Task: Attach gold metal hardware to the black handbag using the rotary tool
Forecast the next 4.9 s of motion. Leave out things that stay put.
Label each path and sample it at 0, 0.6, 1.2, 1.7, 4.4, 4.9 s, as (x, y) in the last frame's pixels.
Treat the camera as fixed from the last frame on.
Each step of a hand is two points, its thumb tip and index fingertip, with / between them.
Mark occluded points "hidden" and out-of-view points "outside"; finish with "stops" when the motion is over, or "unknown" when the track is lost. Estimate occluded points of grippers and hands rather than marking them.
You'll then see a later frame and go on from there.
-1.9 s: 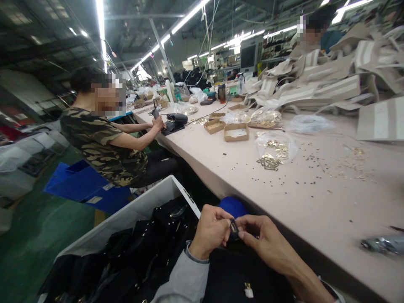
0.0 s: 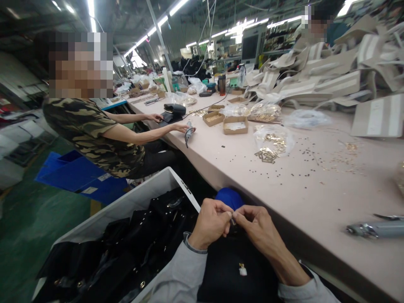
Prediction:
left hand: (233, 214)/(233, 217) (233, 227)/(237, 216) stops
right hand: (235, 213)/(237, 225) (235, 213)/(236, 223) (237, 225)/(235, 223) (238, 234)/(237, 224) (268, 156)/(269, 160) (259, 162)/(259, 160)

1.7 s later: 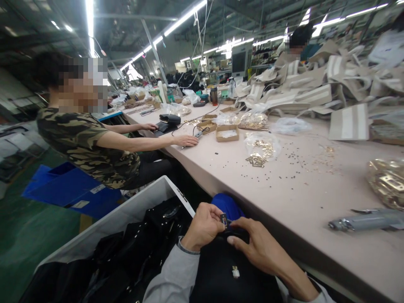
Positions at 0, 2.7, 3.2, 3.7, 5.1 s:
black handbag: (230, 269) hidden hidden hidden (223, 250)
gold metal clasp plate: hidden hidden (247, 160) hidden (216, 207)
right hand: (231, 237)/(230, 227) (258, 161)/(258, 165) (250, 167)/(250, 166) unknown

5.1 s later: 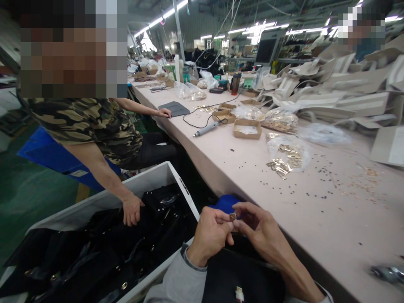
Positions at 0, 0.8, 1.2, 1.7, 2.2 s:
black handbag: (240, 276) (247, 278) (253, 280) (262, 280) (264, 284)
gold metal clasp plate: (233, 217) (239, 227) (240, 225) (241, 223) (241, 219)
left hand: (234, 226)/(237, 230) (238, 230)/(232, 217) (239, 227)/(234, 222) (241, 231)/(245, 232) (241, 228)/(243, 226)
right hand: (234, 222)/(234, 215) (245, 227)/(232, 220) (245, 226)/(236, 224) (247, 225)/(236, 222) (244, 219)/(237, 218)

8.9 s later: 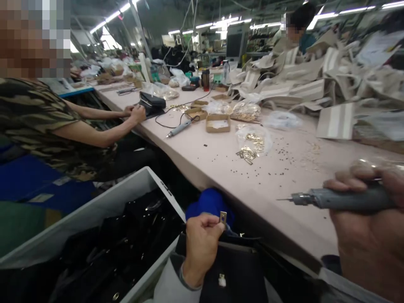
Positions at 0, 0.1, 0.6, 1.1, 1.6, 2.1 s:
black handbag: (232, 269) (235, 277) (238, 289) (241, 288) (241, 290) (238, 297)
gold metal clasp plate: (223, 218) (225, 223) (228, 229) (230, 229) (231, 230) (233, 238)
grey corded rotary tool: (350, 199) (344, 215) (323, 240) (314, 233) (311, 245) (288, 241)
left hand: (225, 223)/(224, 224) (227, 228)/(227, 229) (228, 237)/(230, 238) (231, 236)/(232, 236) (233, 238)/(233, 241) (231, 243)/(230, 251)
right hand: (384, 177)/(386, 181) (361, 187)/(366, 192) (288, 212)/(298, 214) (282, 209)/(288, 212) (263, 219)/(272, 222) (235, 241)/(245, 239)

